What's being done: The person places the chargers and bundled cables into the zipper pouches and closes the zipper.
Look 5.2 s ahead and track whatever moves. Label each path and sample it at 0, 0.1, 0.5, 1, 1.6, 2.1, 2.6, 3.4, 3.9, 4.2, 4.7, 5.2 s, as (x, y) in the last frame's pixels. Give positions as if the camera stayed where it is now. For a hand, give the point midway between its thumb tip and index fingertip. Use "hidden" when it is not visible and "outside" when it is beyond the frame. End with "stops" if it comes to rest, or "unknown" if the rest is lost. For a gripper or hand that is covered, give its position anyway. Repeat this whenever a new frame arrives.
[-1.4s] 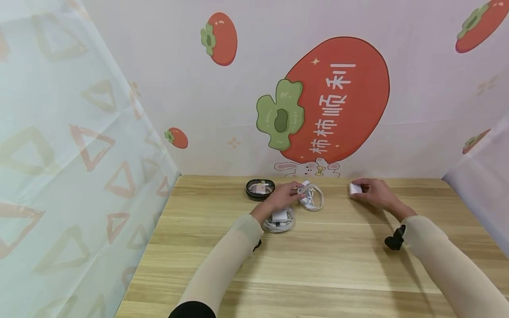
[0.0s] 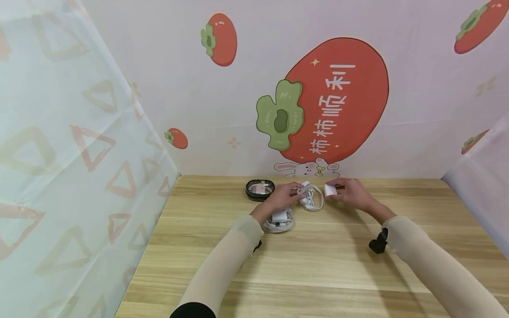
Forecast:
white charger: (331, 189) (329, 190) (321, 191) (317, 194) (316, 195) (316, 195) (316, 193) (315, 194) stops
right hand: (328, 193) (326, 193) (319, 194) (314, 196) (312, 196) (311, 196) (320, 188) (320, 189) (320, 191) (319, 191) (317, 191) (314, 190)

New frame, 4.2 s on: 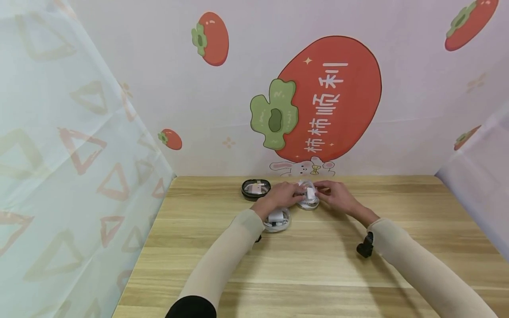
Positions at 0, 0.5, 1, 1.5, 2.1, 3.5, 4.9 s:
left hand: (307, 195) (304, 197) (301, 200) (300, 204) (301, 200) (305, 199) (305, 198)
right hand: (315, 190) (312, 190) (309, 188) (306, 187) (306, 184) (318, 204) (309, 213)

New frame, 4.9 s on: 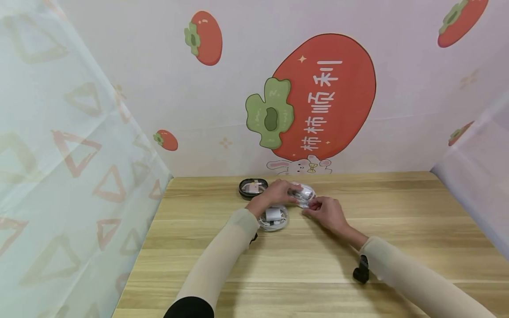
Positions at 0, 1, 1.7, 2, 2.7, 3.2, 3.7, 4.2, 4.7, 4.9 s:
right hand: (307, 211) (306, 210) (310, 208) (310, 208) (316, 205) (320, 201) (318, 204) (311, 208) stops

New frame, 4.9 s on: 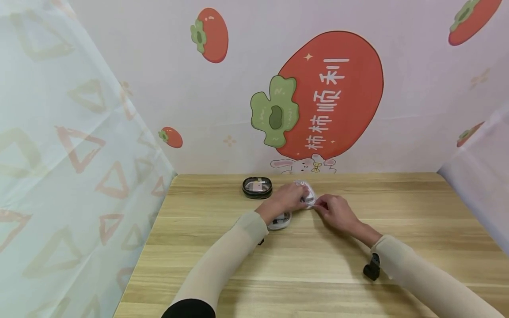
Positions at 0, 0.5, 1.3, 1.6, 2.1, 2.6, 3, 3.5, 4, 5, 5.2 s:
right hand: (317, 208) (321, 203) (322, 199) (321, 198) (319, 194) (318, 195) (314, 201) (314, 204) (315, 203) (321, 192) (321, 194)

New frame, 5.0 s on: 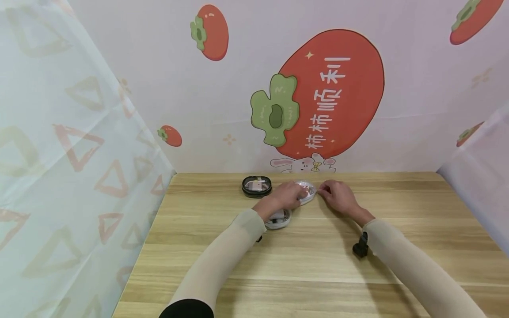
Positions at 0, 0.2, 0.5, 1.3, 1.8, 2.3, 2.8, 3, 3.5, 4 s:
right hand: (321, 192) (320, 194) (320, 197) (316, 201) (317, 199) (317, 194) (315, 189) (314, 188) stops

